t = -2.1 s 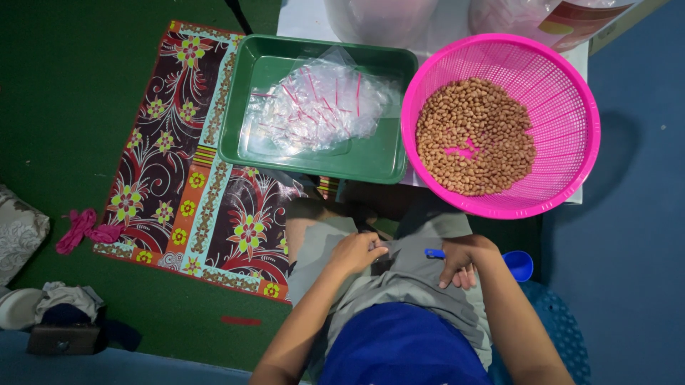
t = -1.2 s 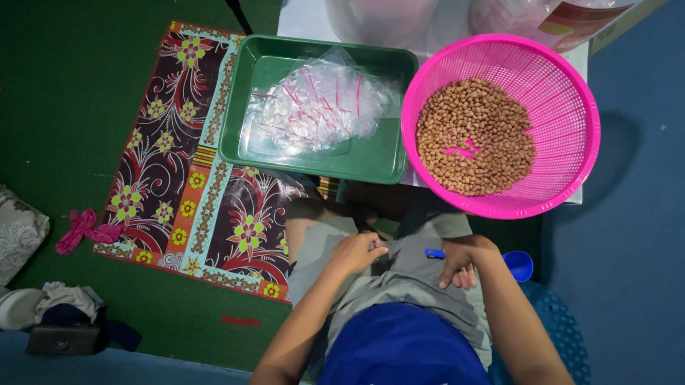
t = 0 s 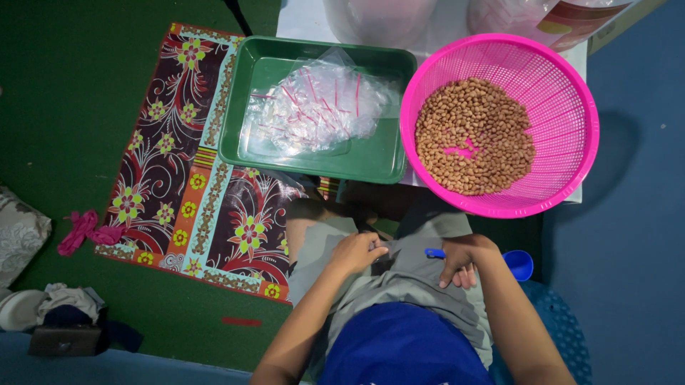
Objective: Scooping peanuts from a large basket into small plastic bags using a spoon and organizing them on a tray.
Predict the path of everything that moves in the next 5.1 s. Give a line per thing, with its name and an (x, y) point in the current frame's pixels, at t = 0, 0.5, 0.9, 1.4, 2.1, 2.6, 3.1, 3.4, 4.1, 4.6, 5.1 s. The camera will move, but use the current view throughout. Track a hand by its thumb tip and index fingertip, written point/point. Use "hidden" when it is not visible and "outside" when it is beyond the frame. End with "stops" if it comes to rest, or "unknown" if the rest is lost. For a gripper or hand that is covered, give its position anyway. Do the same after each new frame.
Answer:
blue plastic spoon: (479, 260) (479, 260) (479, 260) (479, 260) (454, 248) (418, 241) (419, 238) (423, 237) (407, 252) (416, 248) (414, 248)
small clear plastic bag: (382, 256) (382, 256) (383, 255) (383, 255) (386, 252) (372, 248) (373, 240) (375, 239) (366, 237) (372, 248) (370, 251)
left hand: (385, 252)/(374, 253) (384, 252)/(374, 253) (385, 252)/(375, 252) (386, 250)/(374, 252) (379, 256)/(374, 250) (376, 259)/(372, 235) (357, 240)/(359, 235) (356, 239)/(361, 232) (369, 256)/(366, 252) (363, 245)/(360, 247) (356, 246)/(368, 240)
right hand: (444, 288)/(458, 285) (444, 287)/(458, 284) (444, 287)/(458, 285) (444, 287)/(458, 284) (408, 256)/(407, 237) (383, 245)/(381, 233) (387, 235)/(389, 229) (390, 234)/(391, 227) (369, 252)/(375, 243) (377, 246)/(378, 243) (376, 247)/(379, 243)

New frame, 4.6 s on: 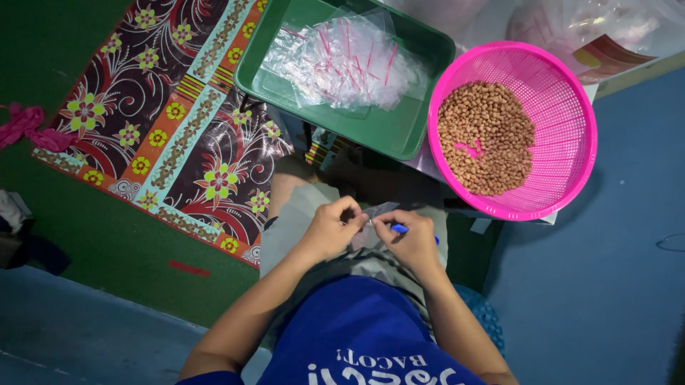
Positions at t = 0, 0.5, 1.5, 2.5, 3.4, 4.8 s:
blue plastic spoon: (413, 233) (410, 234) (414, 234) (498, 224) (503, 173) (508, 170)
left hand: (363, 219)/(359, 220) (356, 219)/(370, 215) (352, 223)/(363, 221) stops
right hand: (376, 223)/(377, 221) (374, 224)/(377, 221) (382, 225)/(382, 225) (577, 228)/(505, 218) (516, 181)/(512, 169) (521, 179)/(519, 167)

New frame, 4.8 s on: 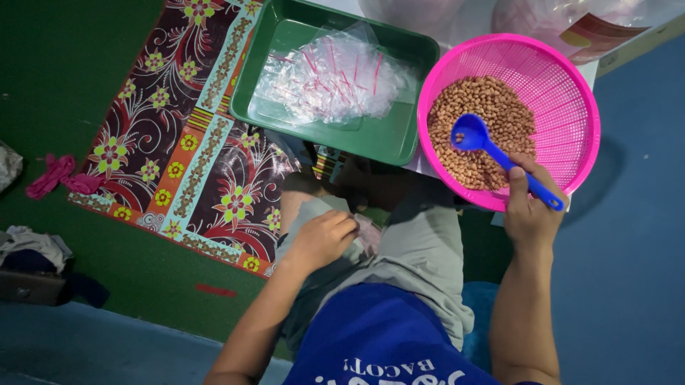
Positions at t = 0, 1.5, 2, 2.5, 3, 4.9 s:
blue plastic spoon: (504, 161) (521, 155) (518, 152) (430, 150) (514, 219) outside
small clear plastic bag: (365, 233) (363, 186) (374, 129) (377, 124) (371, 147) hidden
left hand: (354, 232)/(353, 228) (348, 195)/(348, 185) (364, 142)/(365, 136) (384, 133)/(370, 117) (383, 151)/(373, 147) (408, 257)/(412, 243)
right hand: (519, 169)/(515, 157) (539, 168)/(539, 155) (536, 165)/(536, 150) (432, 178)/(435, 159) (546, 220)/(488, 207) outside

